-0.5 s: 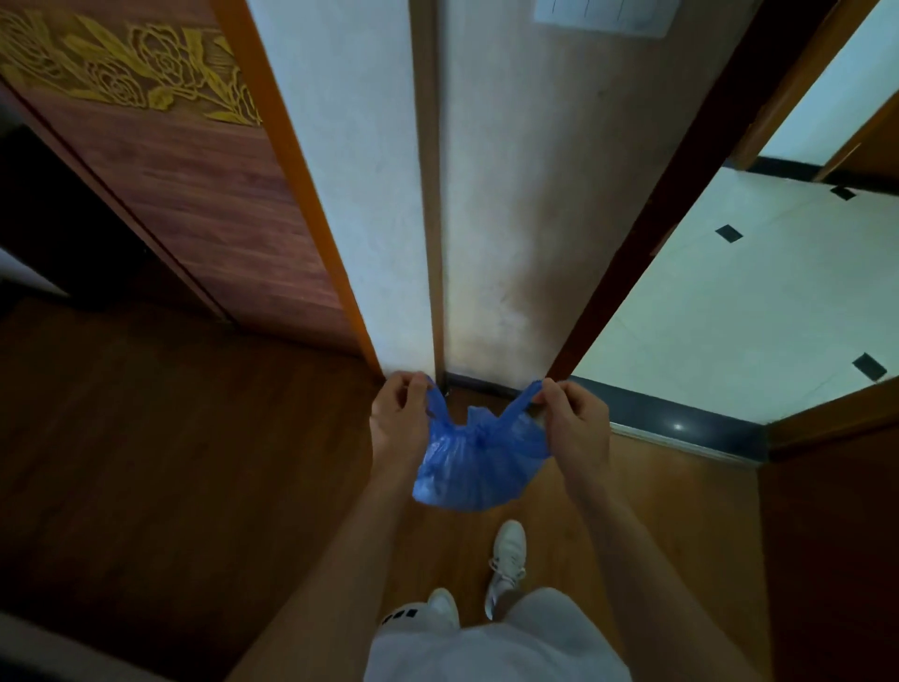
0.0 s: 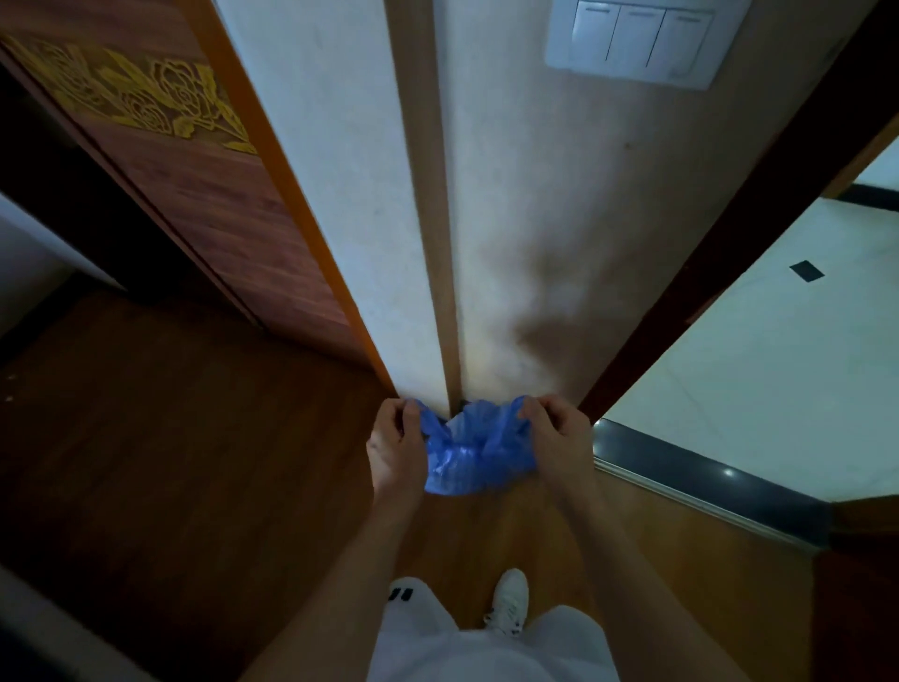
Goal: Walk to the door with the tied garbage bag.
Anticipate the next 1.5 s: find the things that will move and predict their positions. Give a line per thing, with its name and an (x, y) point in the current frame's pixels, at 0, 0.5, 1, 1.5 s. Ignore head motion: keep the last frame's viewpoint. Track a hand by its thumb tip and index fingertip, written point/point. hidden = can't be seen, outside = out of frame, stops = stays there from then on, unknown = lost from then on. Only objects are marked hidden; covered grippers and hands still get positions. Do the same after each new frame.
blue plastic garbage bag: (478, 450) (476, 432) (480, 429) (495, 417)
left hand: (406, 404)/(416, 413) (431, 386)/(439, 396) (452, 403)/(456, 411) (477, 417)/(469, 395)
right hand: (529, 405)/(520, 421) (523, 383)/(517, 395) (509, 405)/(504, 414) (517, 410)/(525, 403)

